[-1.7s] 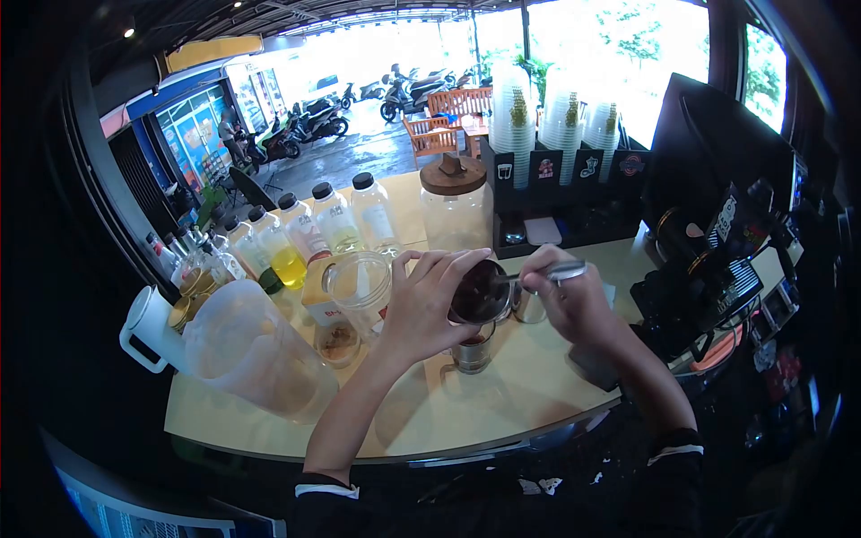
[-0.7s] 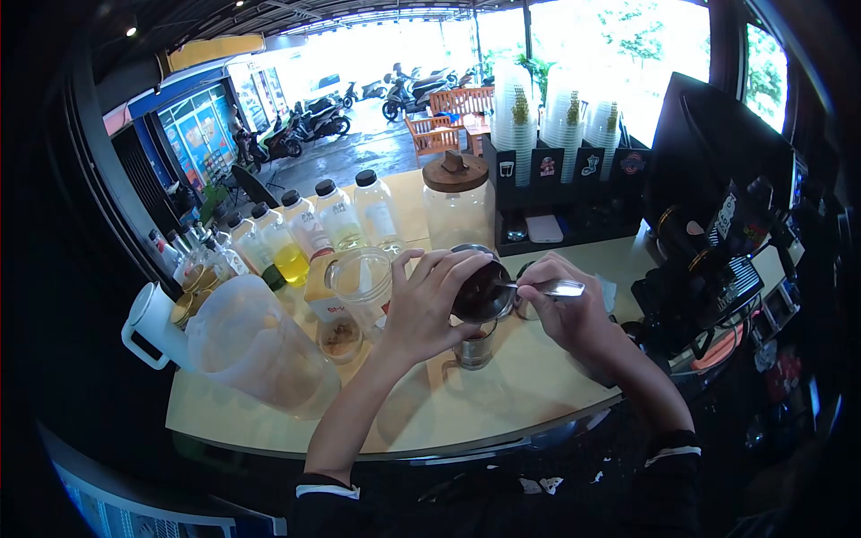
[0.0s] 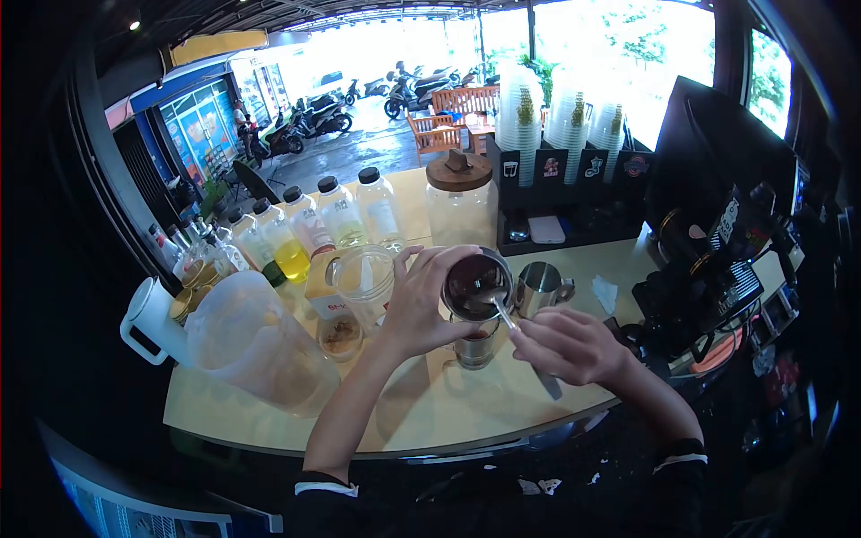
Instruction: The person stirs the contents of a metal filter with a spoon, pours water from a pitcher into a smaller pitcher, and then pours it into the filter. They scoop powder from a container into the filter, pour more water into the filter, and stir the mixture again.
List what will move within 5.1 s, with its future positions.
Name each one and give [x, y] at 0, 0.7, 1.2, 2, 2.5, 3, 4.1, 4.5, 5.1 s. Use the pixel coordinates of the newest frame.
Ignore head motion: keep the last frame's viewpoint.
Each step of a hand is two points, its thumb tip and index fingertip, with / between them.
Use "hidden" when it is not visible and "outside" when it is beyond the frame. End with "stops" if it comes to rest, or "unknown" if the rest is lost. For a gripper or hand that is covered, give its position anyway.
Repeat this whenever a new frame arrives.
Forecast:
metal spoon: [514, 327] [518, 325] [523, 325] [522, 329] [518, 325] [514, 326] [513, 286] [492, 288] [445, 259]
left hand: [478, 324]/[473, 246] [481, 320]/[479, 244] [476, 318]/[483, 248] [476, 316]/[491, 253] [478, 322]/[497, 258] [478, 319]/[490, 257] [479, 329]/[479, 244] [478, 292]/[477, 276] [448, 264]/[444, 258]
right hand: [518, 344]/[514, 331] [526, 352]/[515, 325] [529, 350]/[520, 324] [536, 345]/[519, 323] [521, 340]/[516, 314] [520, 346]/[514, 322] [508, 290]/[501, 276] [493, 288]/[483, 273] [565, 272]/[569, 260]

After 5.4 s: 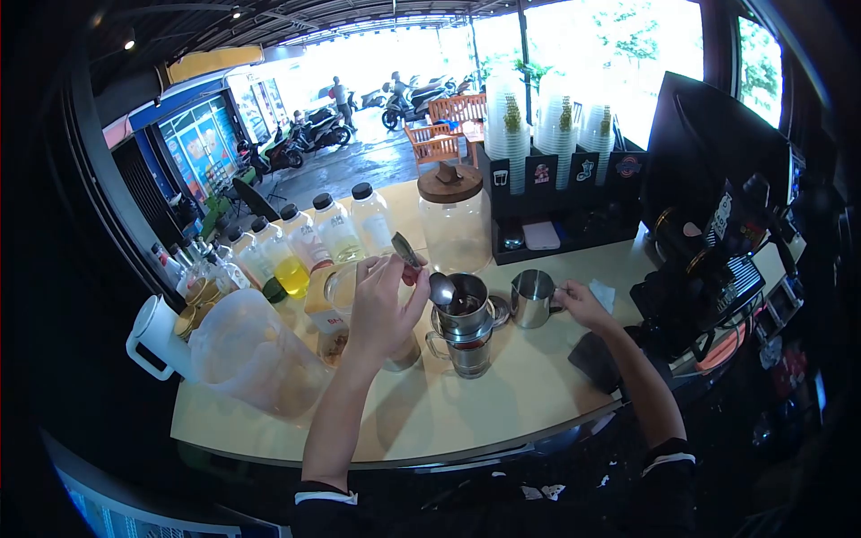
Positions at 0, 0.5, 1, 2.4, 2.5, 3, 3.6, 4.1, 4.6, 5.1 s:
metal spoon: [421, 269] [413, 270] [413, 272] [401, 281] [401, 281] [404, 279] [408, 281] [410, 282] [416, 267] [426, 275]
small stainless steel pitcher: [533, 297] [518, 258] [473, 256] [439, 257] [441, 256] [470, 252] [465, 258] [477, 254] [529, 268] [540, 300]
left hand: [424, 272]/[419, 263] [418, 272]/[409, 258] [418, 274]/[409, 259] [404, 282]/[395, 266] [404, 283]/[395, 266] [406, 281]/[398, 266] [411, 284]/[402, 269] [411, 285]/[405, 270] [417, 270]/[417, 258] [424, 279]/[427, 269]
right hand: [553, 288]/[553, 293] [554, 233]/[556, 237] [502, 217]/[513, 217] [471, 226]/[484, 221] [471, 225]/[484, 220] [499, 217]/[510, 213] [482, 222]/[495, 216] [484, 219]/[502, 213] [535, 231]/[547, 235] [560, 277]/[563, 283]

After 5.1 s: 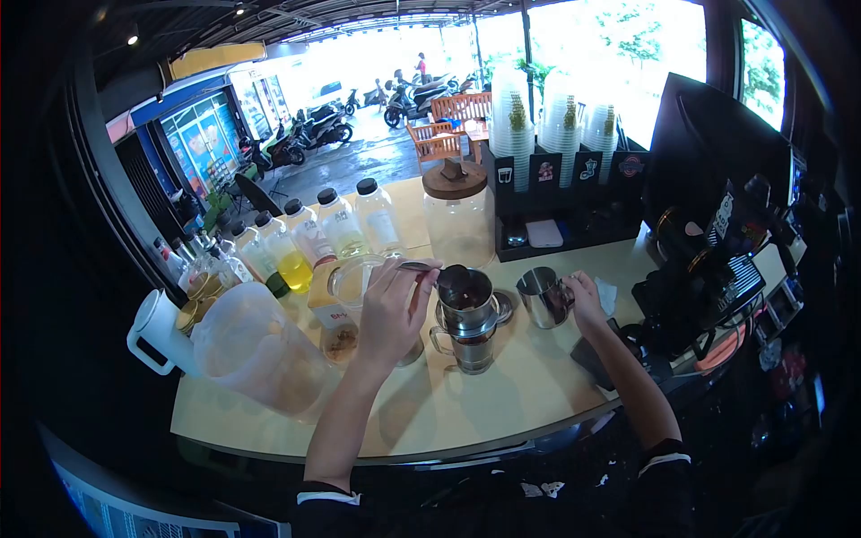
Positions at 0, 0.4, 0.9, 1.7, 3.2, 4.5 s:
metal spoon: [433, 269] [439, 271] [500, 279] [494, 297] [501, 301] [512, 333]
left hand: [431, 273]/[433, 263] [439, 272]/[440, 265] [479, 286]/[484, 270] [490, 316]/[432, 265] [472, 327]/[445, 253] unknown
right hand: [563, 274]/[566, 280] [573, 285]/[573, 291] [490, 285]/[480, 243] [499, 311]/[494, 292] [520, 335]/[513, 314] [535, 362]/[524, 348]

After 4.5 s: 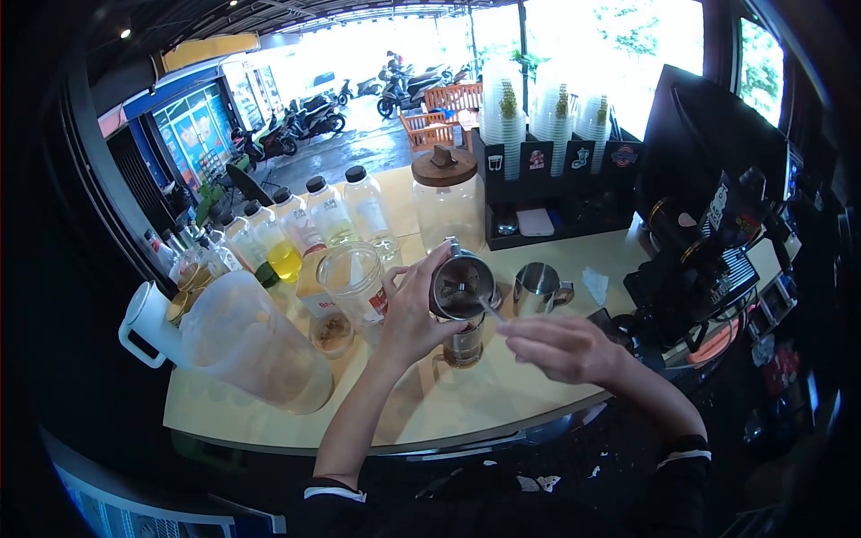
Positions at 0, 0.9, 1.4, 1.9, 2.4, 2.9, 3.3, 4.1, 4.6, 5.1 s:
metal coffee drip filter: hidden [465, 289] [465, 294] [463, 294] [454, 288] [450, 283] [446, 282] [450, 284] stops
metal spoon: [499, 320] [492, 323] [489, 318] [489, 316] [499, 288] [521, 296] [513, 310] [505, 322] stops
small stainless steel pitcher: [535, 289] [535, 289] [535, 289] [535, 289] [535, 289] [535, 289] [535, 289] [535, 289] [539, 283] [484, 234]
right hand: [523, 351]/[511, 336] [505, 358]/[505, 350] [502, 368]/[503, 350] [503, 355]/[499, 338] [550, 314]/[541, 302] [540, 305]/[528, 295] [522, 319]/[513, 309] [574, 274]/[572, 262] [561, 270]/[564, 276] [540, 217]/[548, 224]

